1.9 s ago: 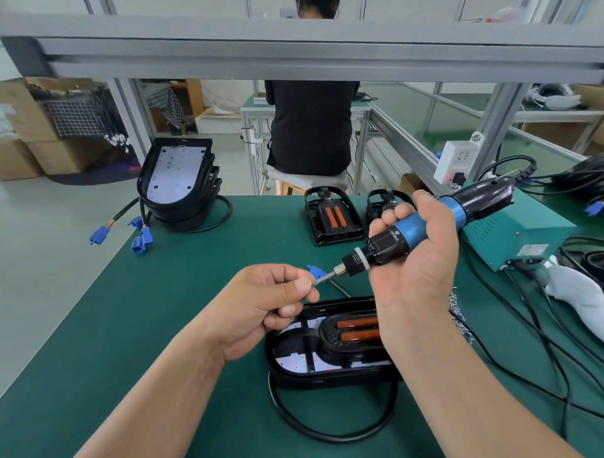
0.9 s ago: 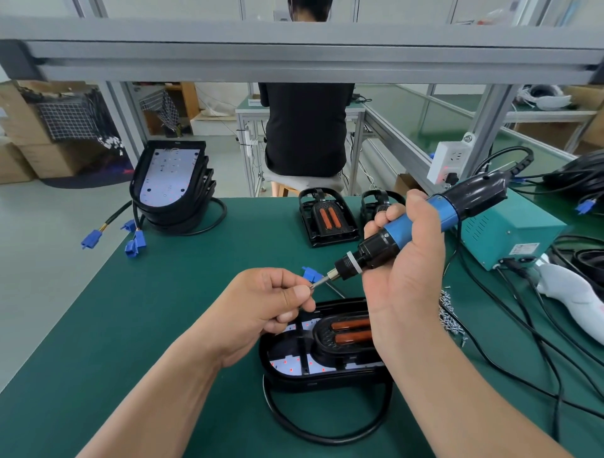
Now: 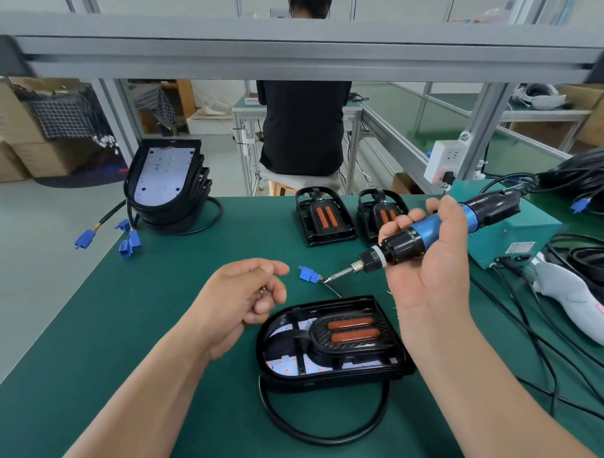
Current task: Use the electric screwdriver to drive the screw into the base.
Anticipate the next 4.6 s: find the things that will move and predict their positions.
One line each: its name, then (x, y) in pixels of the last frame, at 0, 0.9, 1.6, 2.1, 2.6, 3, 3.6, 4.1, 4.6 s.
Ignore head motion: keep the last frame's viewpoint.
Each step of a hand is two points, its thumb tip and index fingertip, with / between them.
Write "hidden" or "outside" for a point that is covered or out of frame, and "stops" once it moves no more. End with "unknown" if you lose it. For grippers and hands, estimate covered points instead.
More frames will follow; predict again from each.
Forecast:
blue and black electric screwdriver: (433, 229) (451, 239) (449, 232) (442, 224) (429, 213) (424, 213) (445, 230) (419, 220) (402, 225)
small silver screw: (327, 281) (367, 304) (367, 306) (366, 306) (362, 305) (362, 305) hidden hidden hidden
left hand: (268, 270)/(283, 276) (291, 314)/(289, 315) (290, 313)/(287, 315) (292, 309)/(289, 316) (290, 311)/(289, 316) (290, 310)/(289, 315) (266, 283)/(275, 283) (270, 282)/(289, 280) (282, 275)/(290, 288)
right hand: (431, 197)/(423, 206) (441, 209)/(442, 212) (439, 207)/(438, 201) (417, 211)/(419, 197) (392, 216)/(397, 202) (386, 220)/(385, 193) (431, 208)/(429, 193) (406, 194)/(406, 188) (388, 200)/(388, 192)

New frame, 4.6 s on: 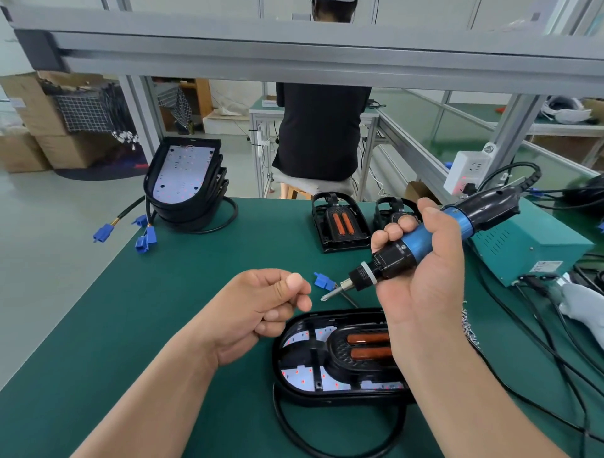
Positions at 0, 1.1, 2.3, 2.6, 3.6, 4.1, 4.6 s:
blue and black electric screwdriver: (428, 238) (425, 240) (426, 243) (426, 248) (413, 241) (402, 245) (390, 243)
small silver screw: hidden (315, 304) (318, 301) (316, 305) (317, 336) (310, 345) (309, 346)
left hand: (300, 282)/(306, 296) (310, 308)/(320, 302) (312, 305)/(320, 298) (309, 293)/(324, 293) (306, 320)/(277, 333) (306, 317)/(295, 331) (304, 317)/(294, 331)
right hand: (414, 211)/(414, 203) (414, 213)/(411, 207) (427, 209)/(414, 217) (428, 213)/(416, 222) (381, 228)/(383, 217) (359, 243)/(363, 222) (346, 251)/(353, 236)

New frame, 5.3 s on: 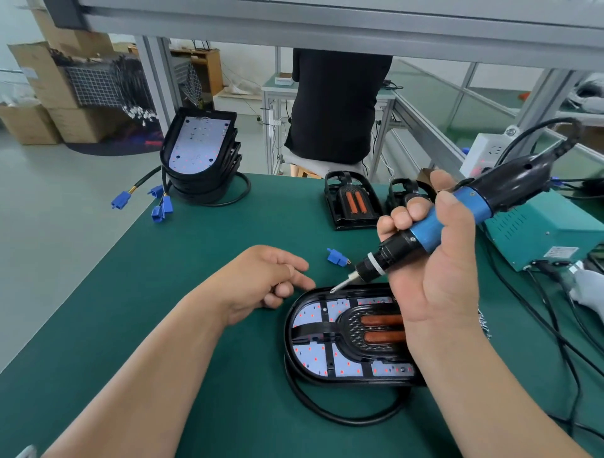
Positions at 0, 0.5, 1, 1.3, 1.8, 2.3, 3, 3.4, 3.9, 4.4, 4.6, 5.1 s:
blue and black electric screwdriver: (441, 225) (438, 226) (438, 233) (442, 237) (442, 234) (440, 233) (441, 233) (437, 232) (420, 222) (411, 223) (409, 224) (400, 232)
small silver screw: hidden hidden hidden (328, 276) (327, 276) (327, 275) (329, 270) (336, 300) (336, 340) (329, 353) (329, 354) (329, 362)
left hand: (289, 275)/(303, 271) (297, 236)/(298, 259) (298, 267)/(310, 265) (317, 274)/(327, 271) (322, 282)/(331, 275) (327, 279)/(327, 268) (316, 268)/(321, 255) (320, 304)/(314, 306) (315, 298)/(312, 303) (315, 300)/(308, 305) stops
right hand: (429, 195)/(426, 179) (426, 199)/(422, 185) (433, 202)/(428, 205) (452, 202)/(437, 210) (450, 200)/(435, 208) (455, 200)/(437, 208) (440, 206)/(432, 210) (423, 203)/(422, 204) (382, 224)/(381, 203) (368, 239)/(362, 208) (369, 240)/(358, 210) (354, 248)/(352, 229)

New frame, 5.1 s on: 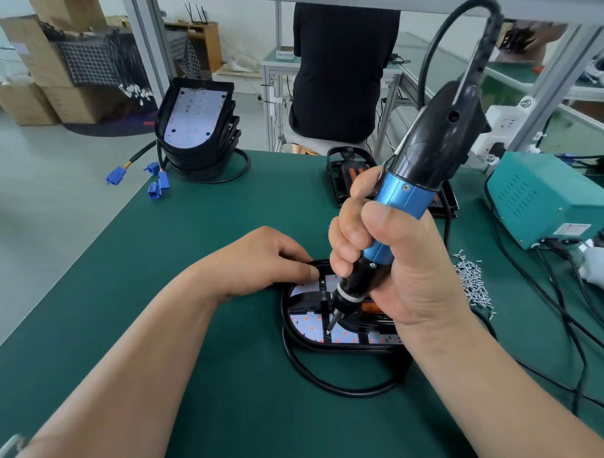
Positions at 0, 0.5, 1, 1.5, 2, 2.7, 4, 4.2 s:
blue and black electric screwdriver: (406, 196) (426, 194) (482, 192) (496, 198) (487, 209) (489, 205) (483, 202) (482, 201)
small silver screw: hidden hidden hidden hidden hidden (293, 231) (347, 265) (347, 265)
left hand: (317, 273)/(306, 281) (318, 273)/(309, 280) (280, 239)/(300, 233) (291, 235)/(303, 225) (296, 234)/(308, 226) (298, 228)/(306, 223) (342, 267)/(352, 258) (343, 267)/(352, 258)
right hand: (356, 214)/(354, 195) (373, 210)/(365, 174) (468, 161)/(467, 151) (482, 169)/(484, 163) (472, 183)/(476, 176) (474, 180)/(477, 172) (489, 163)/(471, 163) (493, 161)/(468, 164)

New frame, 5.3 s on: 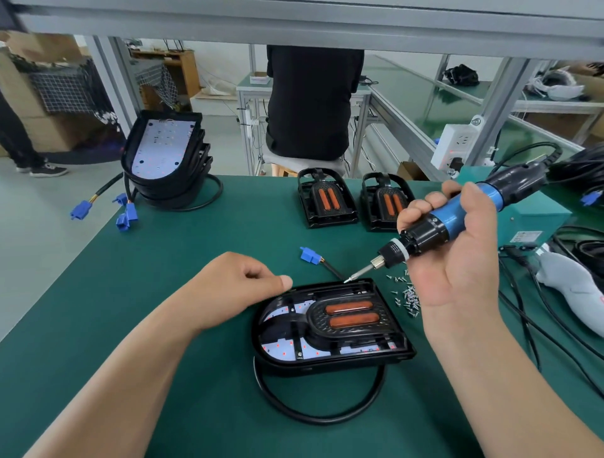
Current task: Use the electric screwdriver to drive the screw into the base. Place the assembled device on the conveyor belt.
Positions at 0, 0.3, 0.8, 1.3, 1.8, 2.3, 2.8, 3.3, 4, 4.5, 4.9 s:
blue and black electric screwdriver: (453, 216) (466, 215) (469, 208) (459, 206) (451, 206) (443, 204) (473, 205) (526, 202) (532, 211) (481, 250) (476, 253)
black lamp base with orange strips and cable: (330, 325) (327, 321) (313, 298) stops
small silver screw: (347, 280) (366, 295) (370, 310) (368, 314) (364, 320) (364, 321) hidden hidden hidden hidden hidden
left hand: (293, 278)/(275, 295) (287, 293)/(278, 302) (276, 275)/(266, 276) stops
right hand: (451, 187)/(440, 190) (465, 185)/(449, 185) (455, 187)/(442, 176) (432, 193)/(422, 181) (422, 197)/(410, 185) (406, 210)/(405, 197) (461, 179)/(433, 174) (546, 170)/(499, 179) (508, 211)/(512, 209) (461, 259)/(485, 239) (462, 263)/(478, 241)

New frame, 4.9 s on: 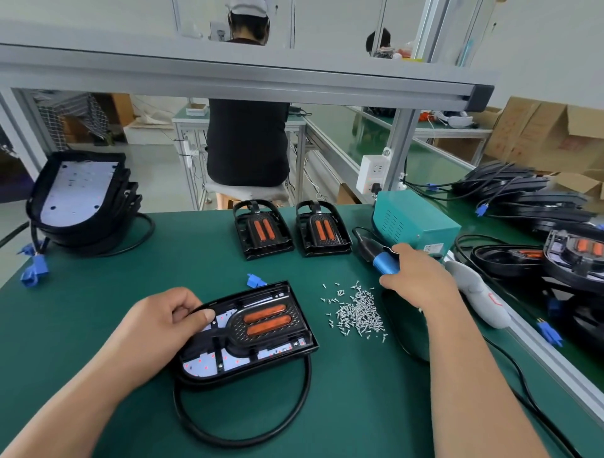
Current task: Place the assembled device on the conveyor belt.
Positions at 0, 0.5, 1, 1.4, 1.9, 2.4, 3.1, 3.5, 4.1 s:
black lamp base with orange strips and cable: (245, 333) (246, 336) (245, 355) (252, 359) (257, 343) (352, 238) outside outside outside
left hand: (211, 313)/(201, 316) (212, 312)/(202, 317) (215, 319)/(204, 318) (220, 317)/(210, 319) (206, 283)/(208, 295) (184, 279)/(197, 286) (184, 282)/(197, 294) (185, 282)/(196, 292) (184, 287)/(199, 299)
right hand: (385, 278)/(396, 256) (344, 253)/(343, 251) (300, 309)/(287, 308) (282, 280)/(274, 289) (282, 295)/(263, 281) (390, 222)/(382, 203) outside outside outside

